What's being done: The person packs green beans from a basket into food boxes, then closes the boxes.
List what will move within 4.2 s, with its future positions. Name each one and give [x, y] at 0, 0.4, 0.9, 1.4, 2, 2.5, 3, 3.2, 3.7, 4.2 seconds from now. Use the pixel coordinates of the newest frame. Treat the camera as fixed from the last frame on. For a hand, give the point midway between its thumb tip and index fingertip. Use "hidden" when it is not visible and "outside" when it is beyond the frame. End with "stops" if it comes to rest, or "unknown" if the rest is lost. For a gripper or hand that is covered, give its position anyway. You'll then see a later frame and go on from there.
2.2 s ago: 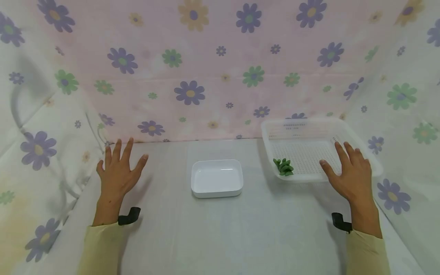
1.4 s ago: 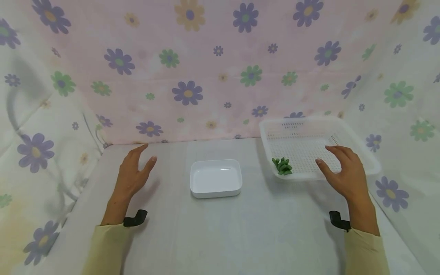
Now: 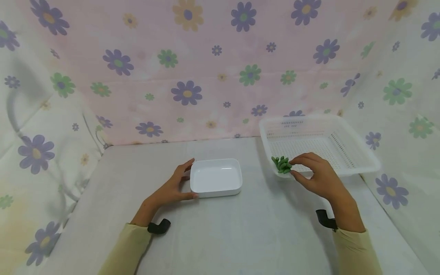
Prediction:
green bean: hidden hidden hidden [289, 166] [292, 163] [292, 155] [284, 153] [273, 153] [243, 155] [228, 162]
right hand: [287, 170] [286, 170] [286, 169] [288, 166] [291, 161] [290, 152] [282, 148] [269, 149] [237, 152] [220, 159]

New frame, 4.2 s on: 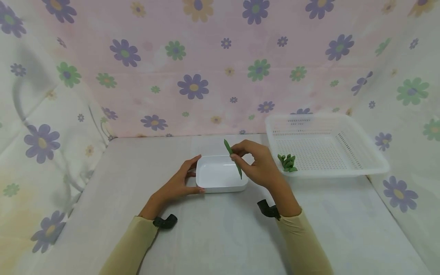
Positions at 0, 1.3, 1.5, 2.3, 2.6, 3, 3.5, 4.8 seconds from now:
green bean: [234, 159] [223, 167] [222, 168] [218, 178] stops
right hand: [226, 156] [215, 166] [215, 169] [219, 173] [219, 174] [224, 172] [234, 166] [299, 143]

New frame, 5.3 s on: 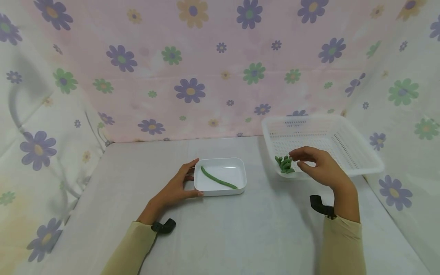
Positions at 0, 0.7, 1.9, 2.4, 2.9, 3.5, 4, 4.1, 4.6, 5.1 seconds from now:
green bean: hidden [289, 164] [292, 156] [295, 154] [289, 152] [273, 155] [251, 160] [248, 161] [230, 166] [224, 169]
right hand: [288, 159] [285, 166] [289, 155] [292, 148] [285, 143] [265, 150] [243, 155] [240, 156] [221, 163] [216, 167]

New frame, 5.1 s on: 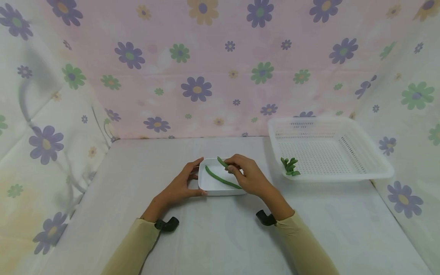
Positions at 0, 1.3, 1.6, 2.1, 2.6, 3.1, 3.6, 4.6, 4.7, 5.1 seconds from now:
right hand: [221, 166] [224, 175] [224, 176] [224, 175] [226, 173] [236, 171] [263, 167] [292, 163] [292, 166] [292, 175]

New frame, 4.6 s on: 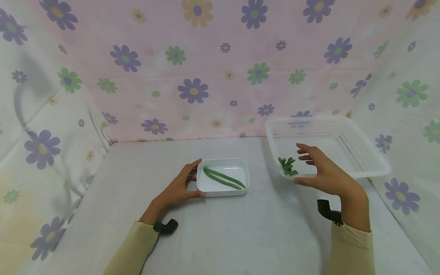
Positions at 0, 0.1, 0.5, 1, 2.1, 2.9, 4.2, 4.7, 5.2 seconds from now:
green bean: hidden hidden hidden [293, 169] [305, 153] [290, 149] [233, 164] [228, 169] [224, 172]
right hand: [289, 163] [289, 166] [289, 174] [291, 172] [300, 148] [284, 146] [225, 163] [219, 168] [218, 173]

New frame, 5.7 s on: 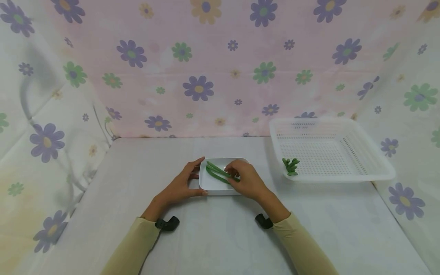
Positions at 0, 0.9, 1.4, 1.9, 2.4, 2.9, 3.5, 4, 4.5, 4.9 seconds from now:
right hand: [222, 176] [225, 178] [223, 177] [231, 169] [253, 160] [278, 152] [302, 153] [297, 170] [290, 176] [290, 175]

